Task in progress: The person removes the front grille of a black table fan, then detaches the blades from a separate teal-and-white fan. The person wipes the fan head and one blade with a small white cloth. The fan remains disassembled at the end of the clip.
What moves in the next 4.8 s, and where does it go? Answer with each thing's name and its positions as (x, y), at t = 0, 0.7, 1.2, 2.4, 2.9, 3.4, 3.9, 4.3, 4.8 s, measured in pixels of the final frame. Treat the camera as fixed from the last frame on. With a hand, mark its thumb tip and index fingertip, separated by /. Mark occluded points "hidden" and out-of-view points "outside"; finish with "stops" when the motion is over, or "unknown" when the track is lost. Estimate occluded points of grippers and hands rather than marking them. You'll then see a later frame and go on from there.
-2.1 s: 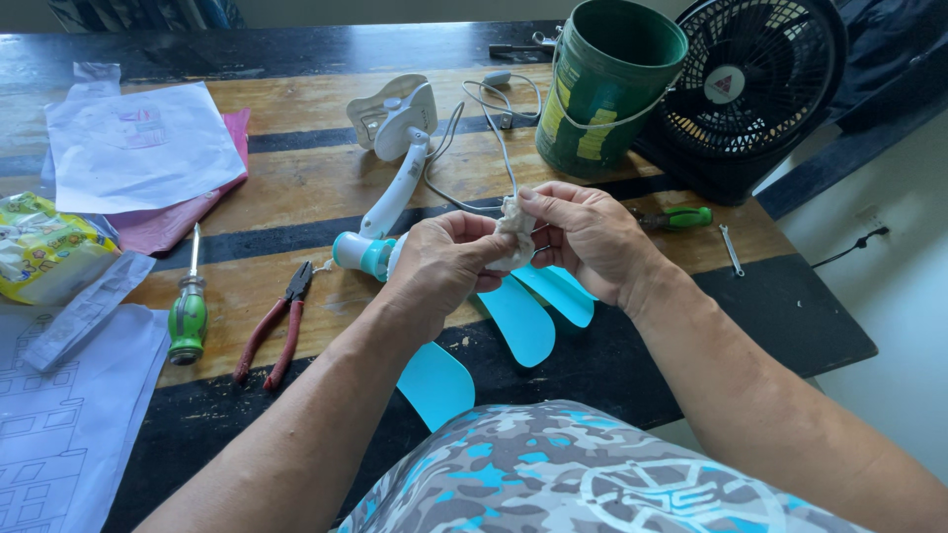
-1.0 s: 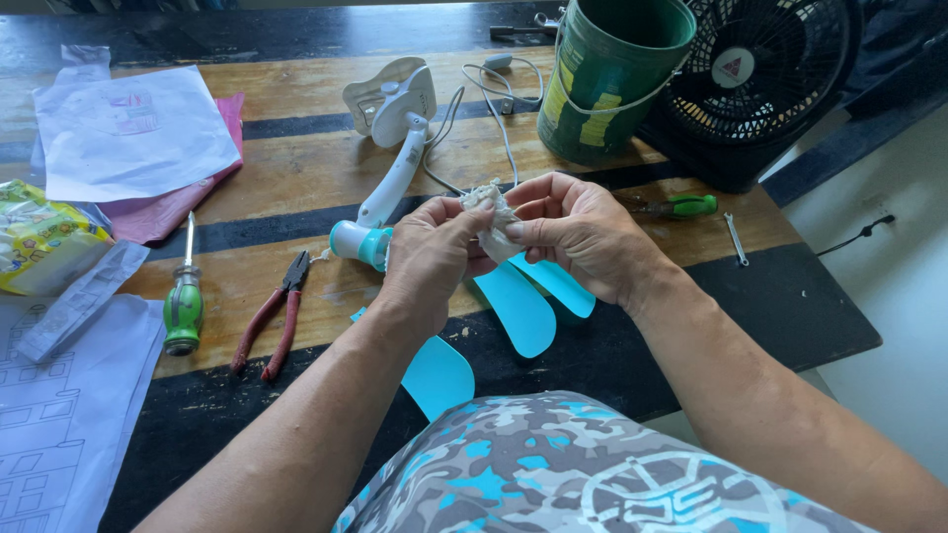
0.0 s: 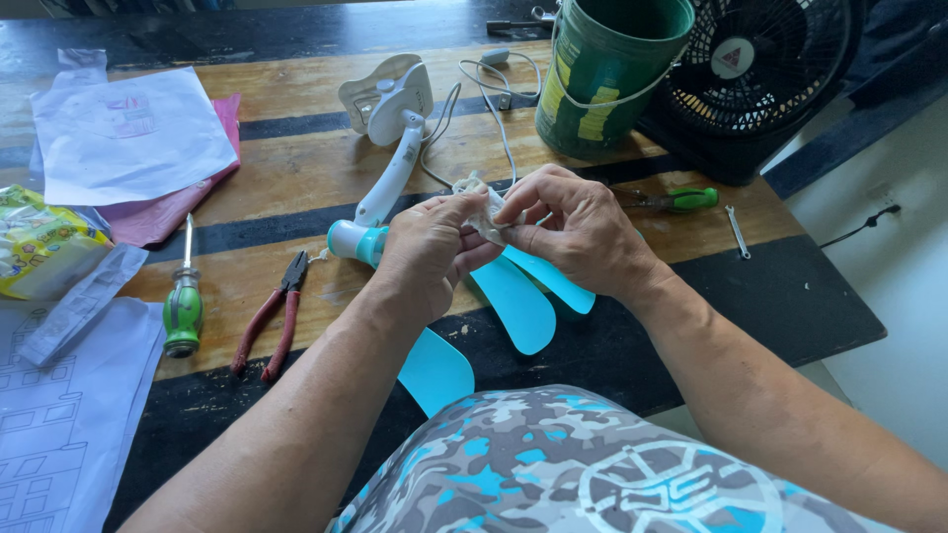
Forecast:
small white cloth: (483, 210) (488, 218) (494, 212) (500, 248) (490, 230) (494, 220) (500, 215) (501, 214) (492, 213)
left hand: (482, 192)/(484, 200) (480, 216)/(480, 198) (488, 208)/(481, 192) (483, 204)/(485, 225) (476, 207)/(478, 217) (477, 210)/(468, 214) (490, 214)/(480, 204) (496, 208)/(483, 214) (475, 199)/(479, 211)
right hand: (498, 235)/(502, 224) (507, 239)/(507, 226) (508, 244)/(509, 229) (504, 206)/(496, 212) (502, 219)/(498, 218) (505, 215)/(507, 215) (504, 211)/(510, 208) (501, 209)/(500, 205) (508, 196)/(499, 204)

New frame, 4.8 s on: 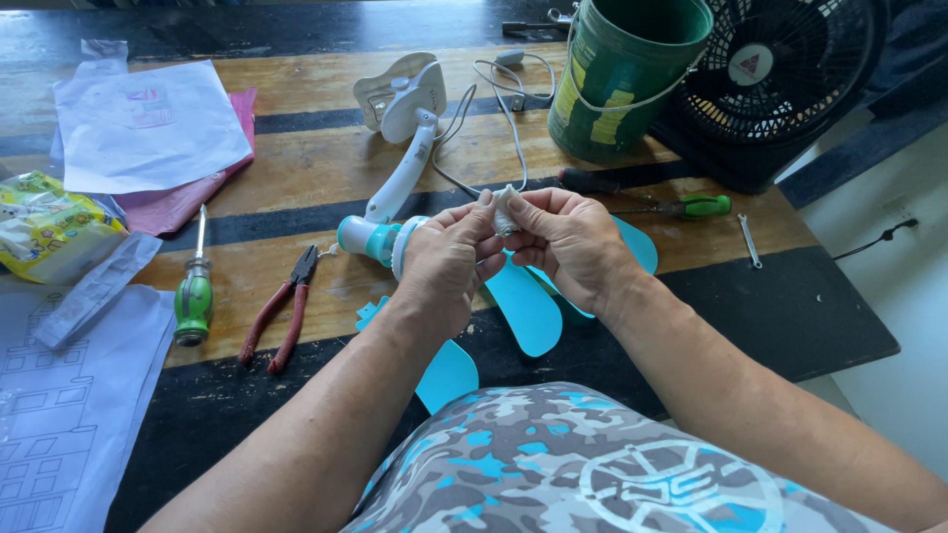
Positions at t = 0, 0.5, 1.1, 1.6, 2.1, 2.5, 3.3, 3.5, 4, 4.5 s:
small white cloth: (505, 212) (507, 230) (448, 214) (431, 219) (410, 230) (414, 224) (436, 199) (443, 203) (432, 219) (441, 209)
teal-and-white clip fan body: (396, 187) (396, 187) (395, 194) (392, 195) (389, 194) (390, 195) (404, 189) (410, 182) (416, 179) (413, 188)
left hand: (489, 198)/(492, 209) (489, 207)/(500, 215) (405, 231)/(410, 267) (406, 226)/(417, 252) (404, 227)/(419, 250) (405, 227)/(417, 250) (395, 204)/(424, 224) (408, 204)/(427, 219) (425, 209)/(433, 216) (420, 211)/(435, 217)
right hand: (521, 195)/(512, 203) (515, 197)/(506, 210) (454, 217)/(453, 211) (436, 222)/(433, 217) (430, 221)/(420, 219) (429, 224)/(427, 222) (439, 199)/(437, 196) (448, 207)/(448, 201) (454, 220)/(448, 215) (456, 213)/(455, 209)

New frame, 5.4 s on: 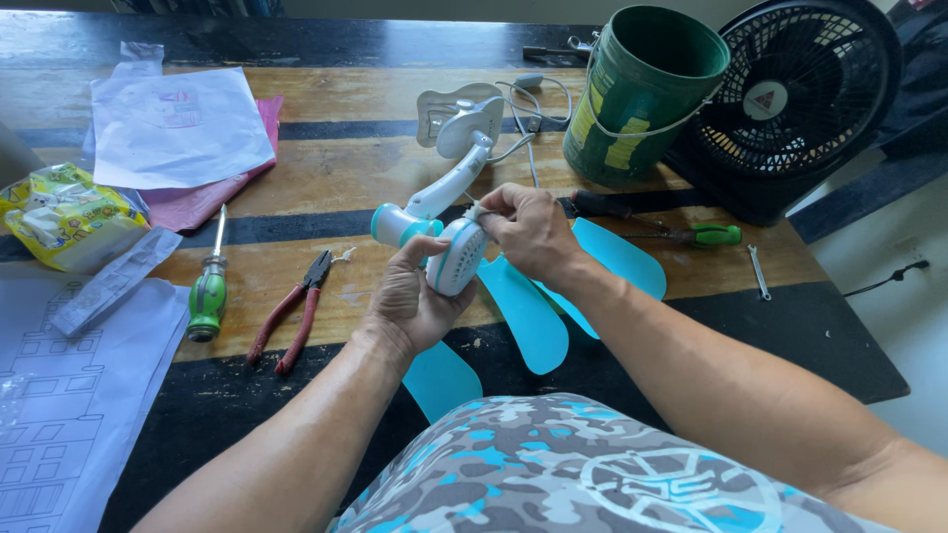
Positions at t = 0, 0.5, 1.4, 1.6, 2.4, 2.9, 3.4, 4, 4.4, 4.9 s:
small white cloth: (476, 213) (462, 223) (486, 220) (481, 222) (457, 225) (492, 229) (494, 228) (475, 233) (477, 228) (452, 244)
left hand: (441, 236)/(453, 235) (450, 237)/(446, 233) (439, 246)/(450, 239) (441, 230)/(447, 231) (442, 245)/(442, 236) (440, 246)/(443, 243) (443, 250)/(444, 245) (439, 254)/(446, 251) (442, 254)/(447, 251) (450, 255)/(448, 251)
right hand: (474, 215)/(473, 213) (472, 226)/(470, 222) (480, 221)/(477, 222) (481, 227)/(476, 229) (466, 232)/(466, 226) (503, 228)/(494, 224) (493, 209)/(488, 215) (476, 232)/(473, 233) (480, 225)/(479, 223) (463, 246)/(462, 241)

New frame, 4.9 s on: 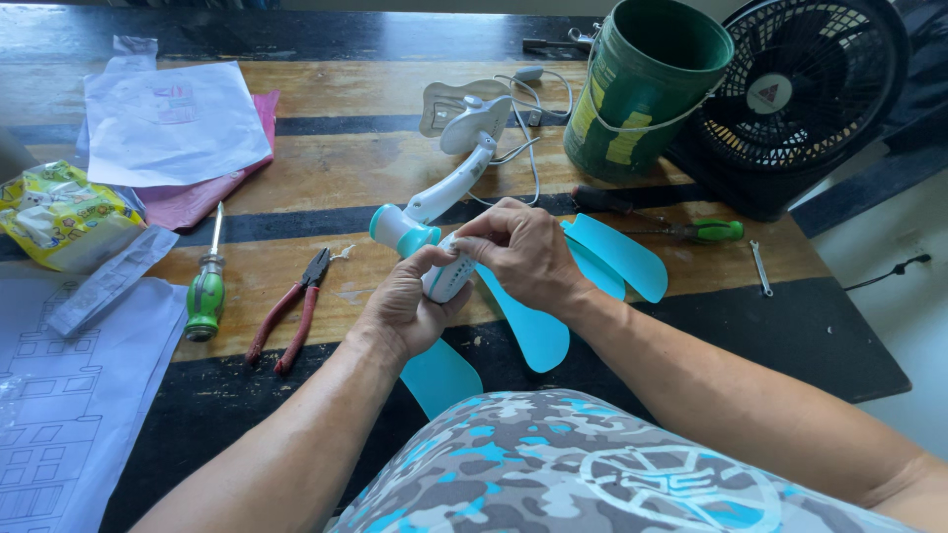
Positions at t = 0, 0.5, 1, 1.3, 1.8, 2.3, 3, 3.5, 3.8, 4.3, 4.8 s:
small white cloth: (452, 241) (463, 231) (478, 232) (449, 232) (473, 230) (491, 230) (479, 229) (463, 223) (466, 221) (454, 226) (476, 223)
left hand: (450, 252)/(448, 248) (447, 254)/(447, 250) (438, 229)/(448, 234) (439, 235)/(448, 238) (432, 244)/(447, 242) (431, 243)/(445, 240) (431, 242)/(448, 236) (427, 243)/(446, 241) (429, 244)/(446, 241) (437, 248)/(442, 244) (427, 240)/(451, 232)
right hand: (462, 244)/(462, 238) (466, 234)/(465, 231) (478, 233)/(476, 234) (462, 233)/(459, 228) (474, 231)/(470, 229) (492, 223)/(493, 226) (479, 228)/(480, 230) (464, 228)/(466, 229) (467, 227)/(471, 227) (456, 226)/(461, 224) (474, 221)/(479, 226)

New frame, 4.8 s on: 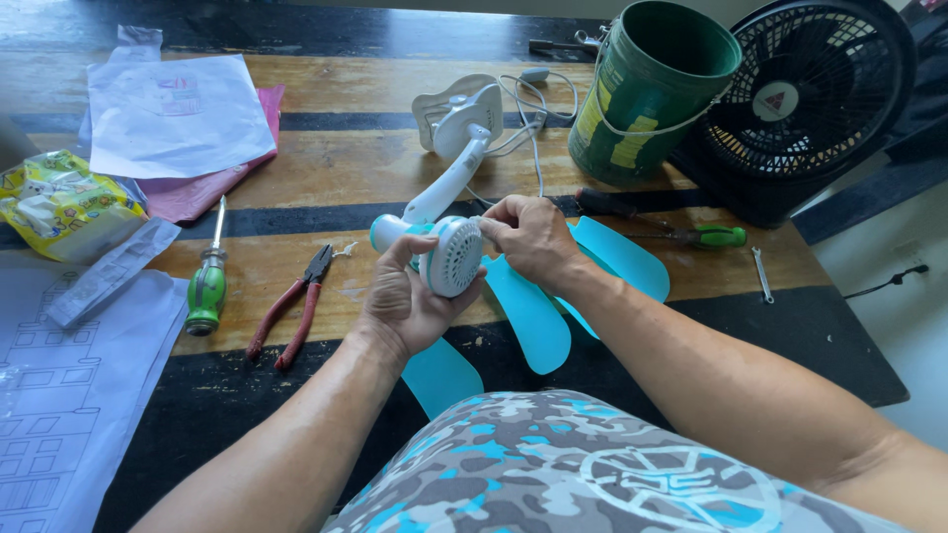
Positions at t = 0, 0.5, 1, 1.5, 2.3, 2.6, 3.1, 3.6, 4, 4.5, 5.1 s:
small white cloth: (478, 222) (467, 197) (474, 210) (457, 212) (487, 180) (472, 132) (448, 133) (454, 153) (460, 162) (471, 151) (464, 147)
teal-and-white clip fan body: (436, 195) (437, 188) (436, 195) (437, 195) (440, 163) (446, 135) (439, 140) (441, 140) (447, 146) (450, 148) (451, 153)
left hand: (430, 239)/(453, 231) (437, 208)/(455, 210) (435, 232)/(453, 225) (437, 218)/(456, 231) (403, 176)/(443, 184) (375, 126)/(446, 135) (375, 134)/(447, 145) (378, 133)/(453, 155) (380, 133)/(463, 163) (382, 133)/(469, 164) (388, 142)/(468, 171)
right hand: (476, 221)/(482, 225) (466, 197)/(472, 196) (474, 208)/(476, 213) (462, 218)/(467, 217) (488, 179)/(487, 183) (472, 144)/(475, 138) (454, 145)/(458, 139) (462, 163)/(466, 157) (465, 169)/(466, 164) (475, 156)/(479, 152) (471, 161)/(473, 156)

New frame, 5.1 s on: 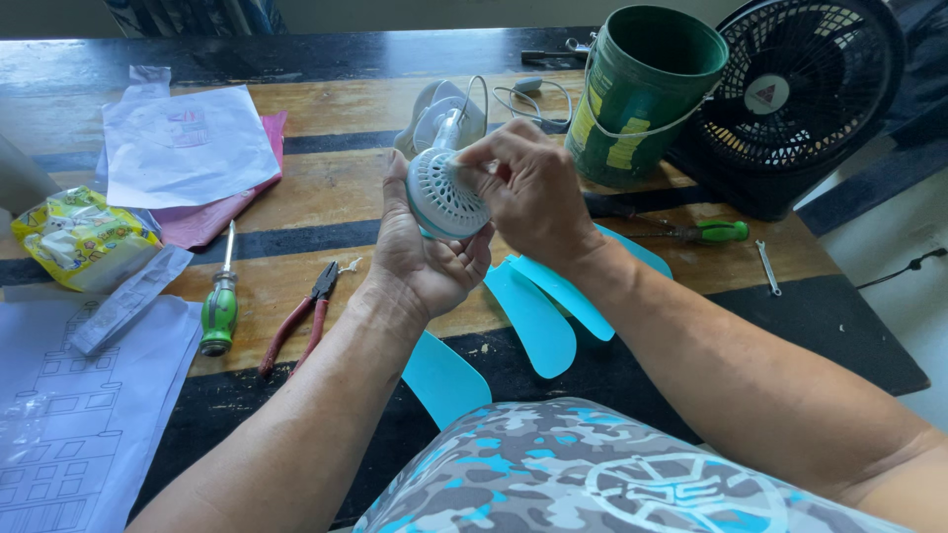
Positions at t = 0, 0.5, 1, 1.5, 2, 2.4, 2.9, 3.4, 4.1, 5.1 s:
small white cloth: (455, 160) (436, 169) (460, 156) (482, 162) (468, 175) (454, 174) (475, 174) (474, 160) (493, 171) (500, 203)
teal-and-white clip fan body: (444, 166) (439, 170) (445, 171) (447, 168) (438, 156) (435, 156) (440, 156) (459, 170) (468, 181) (460, 153)
left hand: (383, 159)/(463, 183) (393, 160)/(465, 186) (396, 161)/(468, 192) (402, 159)/(468, 184) (379, 147)/(453, 170) (375, 149)/(457, 175) (382, 150)/(466, 179) (428, 156)/(480, 191) (449, 171)/(484, 212) (411, 129)/(460, 162)
right hand: (462, 173)/(464, 168) (449, 174)/(452, 169) (457, 164)/(463, 160) (484, 164)/(489, 162) (472, 184)/(478, 177) (464, 180)/(469, 173) (478, 182)/(483, 175) (474, 166)/(482, 162) (495, 171)/(499, 166) (497, 213)/(502, 211)

